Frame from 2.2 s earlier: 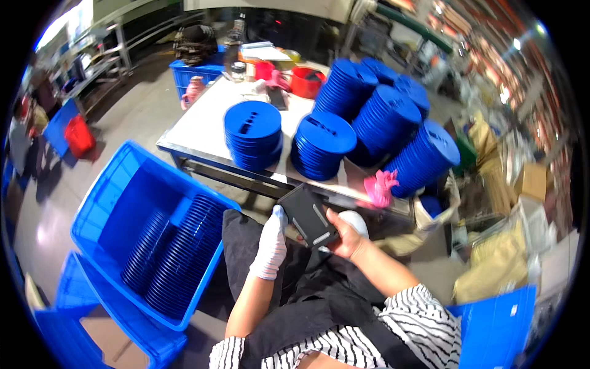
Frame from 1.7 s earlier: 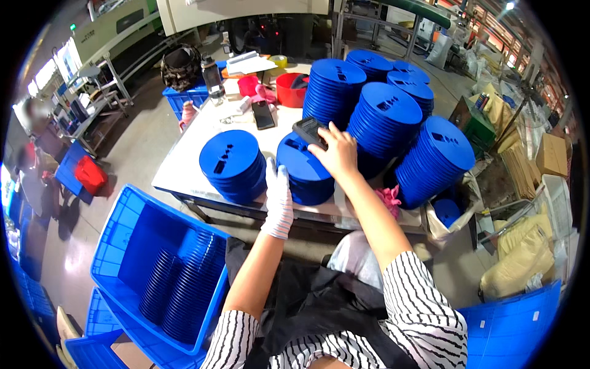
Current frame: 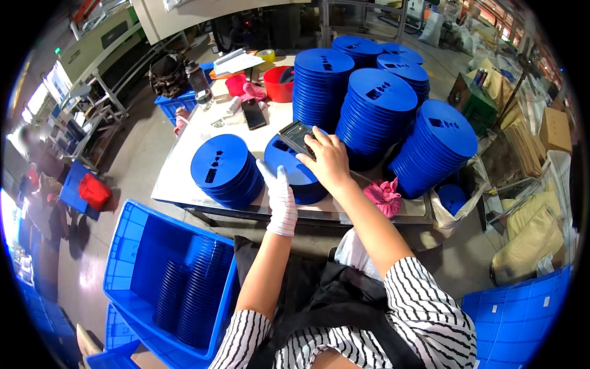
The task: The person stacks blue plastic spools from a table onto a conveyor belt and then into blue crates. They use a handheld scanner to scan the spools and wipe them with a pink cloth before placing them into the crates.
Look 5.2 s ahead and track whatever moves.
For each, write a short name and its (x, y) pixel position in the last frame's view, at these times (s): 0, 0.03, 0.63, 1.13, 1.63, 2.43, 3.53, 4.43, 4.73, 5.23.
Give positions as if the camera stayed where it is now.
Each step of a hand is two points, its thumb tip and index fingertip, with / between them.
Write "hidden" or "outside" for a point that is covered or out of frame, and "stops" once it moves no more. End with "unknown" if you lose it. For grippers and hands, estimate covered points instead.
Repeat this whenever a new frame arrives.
black handheld scanner: (299, 138) (300, 138) (232, 220) (209, 220) (222, 147) (225, 149) (303, 140) stops
left hand: (283, 166)/(259, 160) (283, 166)/(260, 160) (248, 235)/(241, 217) (208, 235)/(220, 218) (192, 175)/(187, 172) (204, 175)/(196, 171) (250, 248)/(240, 233) (253, 255)/(244, 241) stops
right hand: (301, 157)/(308, 137) (301, 157)/(309, 137) (255, 233)/(251, 219) (233, 256)/(227, 218) (226, 165)/(229, 141) (230, 169)/(230, 145) (309, 160)/(314, 138) (307, 162)/(311, 140) (307, 161)/(310, 140) (308, 155)/(312, 135)

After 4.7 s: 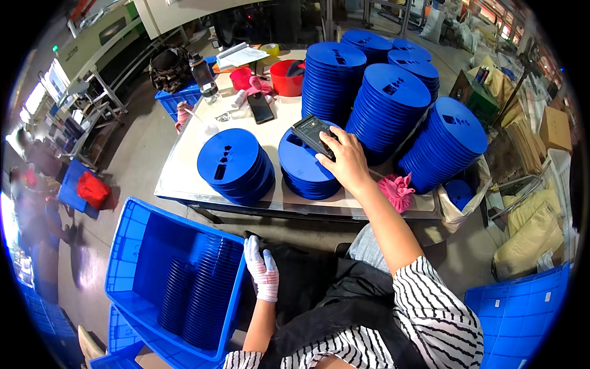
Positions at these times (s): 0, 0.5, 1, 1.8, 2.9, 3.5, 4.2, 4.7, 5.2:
black handheld scanner: (314, 135) (318, 131) (339, 108) (316, 137) (312, 134) (318, 133) (312, 141) (312, 141) (313, 133)
blue plastic spool: (310, 153) (310, 153) (310, 153) (292, 192) (295, 190) (299, 174) (297, 184) (296, 191) (301, 187)
left hand: (265, 251)/(255, 238) (265, 252)/(254, 239) (287, 176)/(277, 164) (274, 215)/(264, 200) (272, 212)/(263, 196) (274, 191)/(259, 183) unknown
right hand: (321, 156)/(324, 134) (322, 150)/(326, 129) (349, 121)/(348, 116) (322, 155)/(327, 134) (322, 149)/(327, 132) (337, 141)/(333, 133) (318, 158)/(322, 139) (318, 158)/(322, 139) (323, 148)/(329, 130)

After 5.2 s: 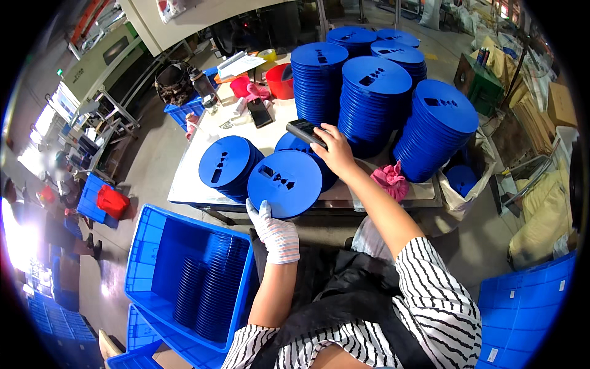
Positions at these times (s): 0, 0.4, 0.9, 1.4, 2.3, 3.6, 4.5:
black handheld scanner: (306, 133) (331, 131) (304, 137) (305, 138) (335, 144) (193, 184) (193, 184)
short stack of blue spools: (299, 146) (299, 146) (299, 146) (299, 146) (299, 146) (318, 160) (319, 152)
blue plastic spool: (285, 184) (292, 164) (295, 156) (294, 156) (300, 149) (323, 150) (319, 145)
left hand: (265, 201)/(249, 194) (273, 179)/(258, 177) (289, 170)/(269, 169) (290, 170)/(269, 170) (280, 171)/(276, 169) (208, 211)/(203, 202) (284, 166)/(285, 158)
right hand: (313, 146)/(317, 129) (336, 148)/(343, 132) (309, 156)/(311, 133) (310, 156)/(312, 135) (330, 170)/(342, 140) (366, 148)/(349, 149) (360, 130)/(338, 136)

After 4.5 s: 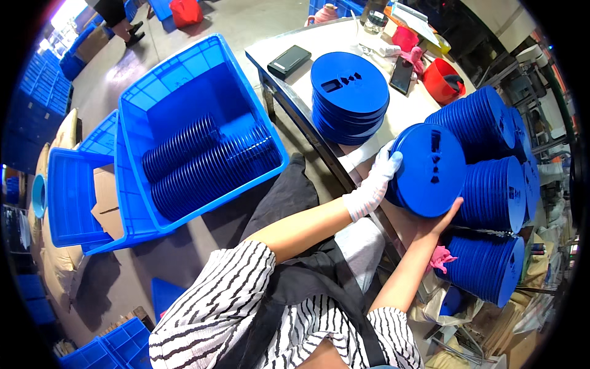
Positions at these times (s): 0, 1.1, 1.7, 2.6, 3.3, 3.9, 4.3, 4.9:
short stack of blue spools: (422, 171) (257, 121) (255, 122) (233, 109) (233, 109) hidden hidden hidden
small bunch of blue spools: hidden hidden hidden hidden (253, 89) (222, 170) (198, 210) (178, 205)
left hand: (400, 154)/(397, 141) (229, 148)/(252, 123) (231, 156)/(256, 132) (192, 145)/(206, 138) (219, 130)/(220, 114) (186, 181)/(196, 167) (173, 217)/(182, 209) (157, 215)/(164, 204)
right hand: (462, 200)/(442, 176) (212, 103)/(235, 82) (204, 109)/(228, 92) (254, 103)/(256, 86) (265, 86)/(268, 78) (246, 159)/(247, 154) (231, 118)/(233, 115) (226, 114)/(230, 114)

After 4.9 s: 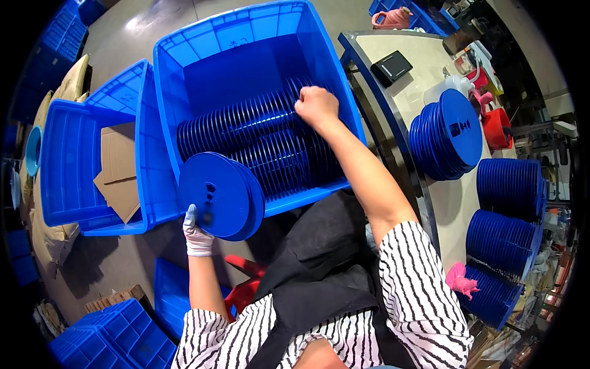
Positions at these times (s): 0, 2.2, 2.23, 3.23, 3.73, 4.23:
blue plastic spool: hidden (344, 64) (343, 68) (362, 86) (341, 104) hidden
right hand: (303, 99)/(306, 99) (376, 82)/(377, 81) (375, 85)/(375, 84) (385, 101)/(387, 98) (353, 102)/(357, 100) (295, 109)/(298, 106)

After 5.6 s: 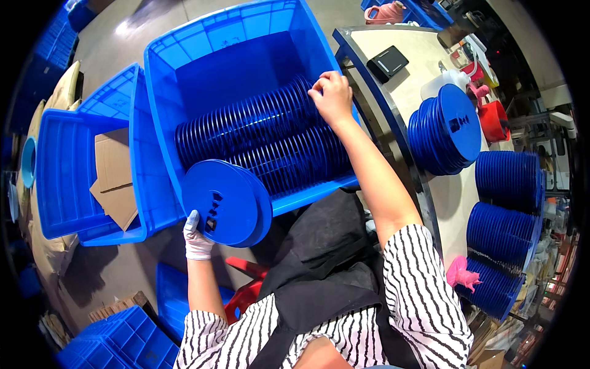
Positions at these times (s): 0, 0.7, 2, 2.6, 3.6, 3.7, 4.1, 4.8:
small bunch of blue spools: (224, 202) (223, 202) (222, 202) (287, 206) (245, 199) (244, 199) (250, 193) (372, 113)
left hand: (194, 210)/(204, 198) (193, 211)/(203, 197) (191, 213)/(202, 198) (254, 209)/(258, 195) (215, 207)/(227, 193) (214, 208)/(225, 194) (221, 201)/(230, 188) (325, 118)/(332, 95)
right hand: (309, 92)/(316, 94) (305, 106)/(305, 102) (353, 98)/(349, 90) (337, 207)/(323, 200) (361, 112)/(364, 109) (355, 106)/(357, 102) (351, 126)/(353, 111) (382, 121)/(386, 119)

